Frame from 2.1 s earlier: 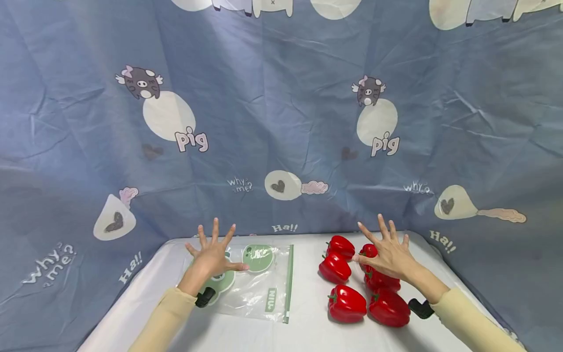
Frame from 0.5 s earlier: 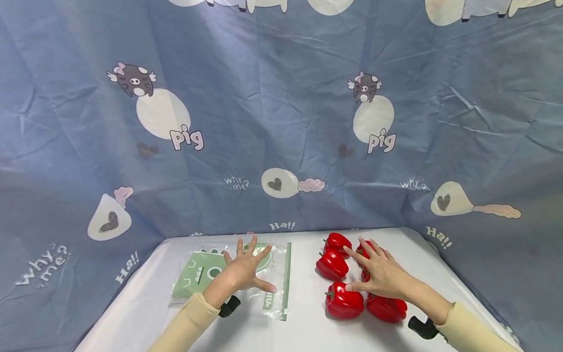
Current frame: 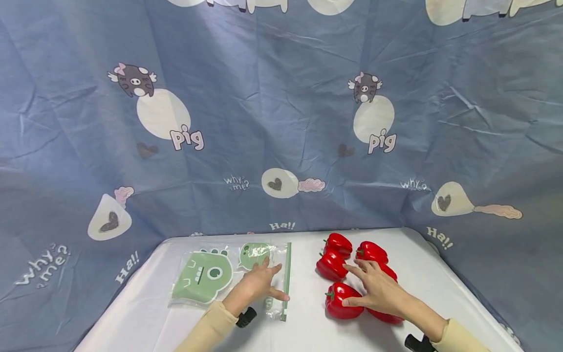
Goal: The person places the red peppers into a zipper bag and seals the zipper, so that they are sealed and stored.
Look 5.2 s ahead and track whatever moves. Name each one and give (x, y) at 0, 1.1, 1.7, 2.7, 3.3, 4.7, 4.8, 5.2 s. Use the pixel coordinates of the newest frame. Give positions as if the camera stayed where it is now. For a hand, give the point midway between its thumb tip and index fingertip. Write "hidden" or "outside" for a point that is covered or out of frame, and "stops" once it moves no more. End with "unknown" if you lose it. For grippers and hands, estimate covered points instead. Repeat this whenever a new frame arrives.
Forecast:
red bell pepper: (343, 301) (343, 301) (343, 303) (339, 301) (334, 296) (304, 281) (302, 282) (300, 288)
right hand: (338, 283) (338, 297) (342, 301) (338, 301) (331, 293) (303, 279) (301, 280) (299, 285)

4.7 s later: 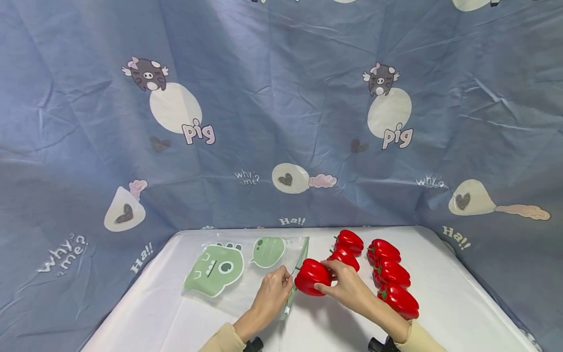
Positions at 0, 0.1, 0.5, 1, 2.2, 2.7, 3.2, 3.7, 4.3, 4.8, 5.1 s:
red bell pepper: (313, 278) (312, 279) (310, 285) (303, 290) (294, 290) hidden hidden hidden hidden hidden hidden
right hand: (312, 276) (310, 277) (309, 282) (303, 286) (289, 286) (282, 286) (286, 285) (301, 277) (334, 263) (351, 249) (351, 248)

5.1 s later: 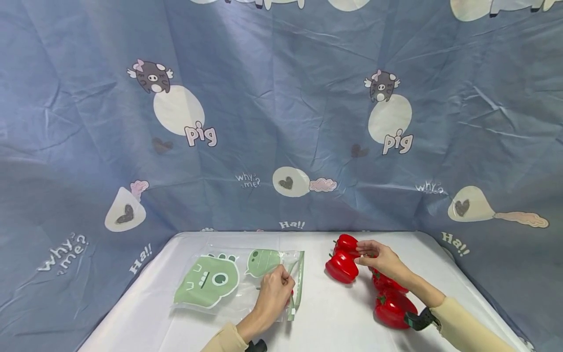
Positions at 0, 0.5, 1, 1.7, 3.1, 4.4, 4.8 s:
red bell pepper: (395, 310) (395, 310) (395, 310) (394, 308) (377, 298) (326, 283) (314, 285)
right hand: (351, 252) (369, 275) (392, 292) (397, 303) (381, 294) (329, 280) (315, 281)

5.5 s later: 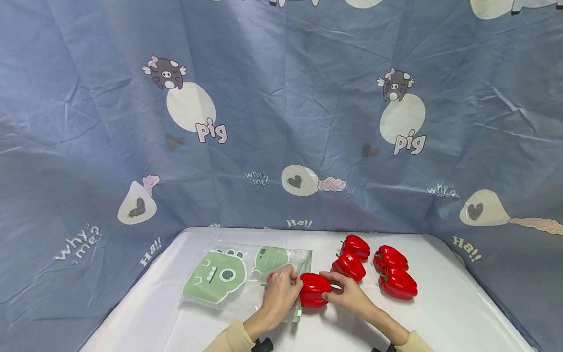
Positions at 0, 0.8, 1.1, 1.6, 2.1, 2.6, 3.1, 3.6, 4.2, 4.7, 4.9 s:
red bell pepper: (272, 281) (264, 286) (260, 286) (254, 287) stops
red bell pepper: (314, 290) (306, 291) (302, 291) (297, 291) (283, 290) hidden hidden hidden hidden hidden hidden
right hand: (315, 284) (303, 285) (298, 285) (291, 288) (289, 292) (299, 282) (317, 279) (346, 273) (377, 266) (399, 269) (401, 270)

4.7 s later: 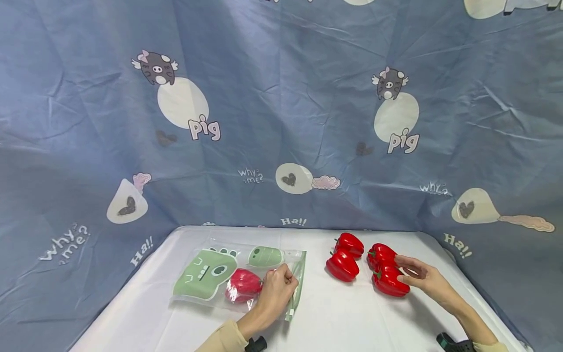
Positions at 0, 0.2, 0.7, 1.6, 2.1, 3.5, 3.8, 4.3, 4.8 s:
red bell pepper: (391, 281) (391, 281) (390, 281) (389, 281) (384, 280) (332, 281) (321, 282) (312, 287) (307, 288)
right hand: (392, 267) (394, 268) (392, 274) (390, 281) (386, 278) (334, 278) (322, 279) (312, 283) (309, 283)

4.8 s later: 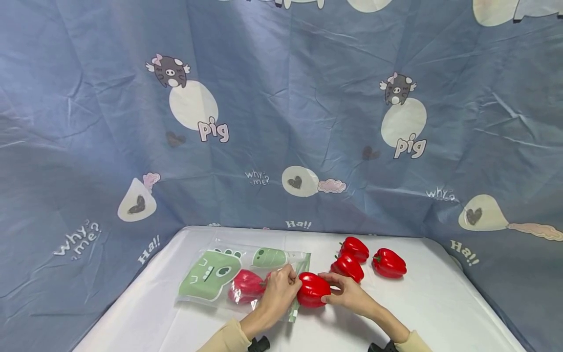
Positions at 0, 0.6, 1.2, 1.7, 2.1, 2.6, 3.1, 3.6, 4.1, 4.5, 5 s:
red bell pepper: (246, 286) (241, 286) (232, 287) (226, 287) (221, 287) (214, 285) stops
red bell pepper: (274, 282) (269, 283) (259, 285) (254, 285) (249, 286) (243, 285) stops
red bell pepper: (312, 290) (309, 291) (303, 292) (299, 294) (282, 287) (275, 286) stops
right hand: (314, 285) (310, 288) (302, 287) (295, 287) (289, 291) (289, 295) (289, 292) (301, 286) (323, 280) (337, 272) (349, 263)

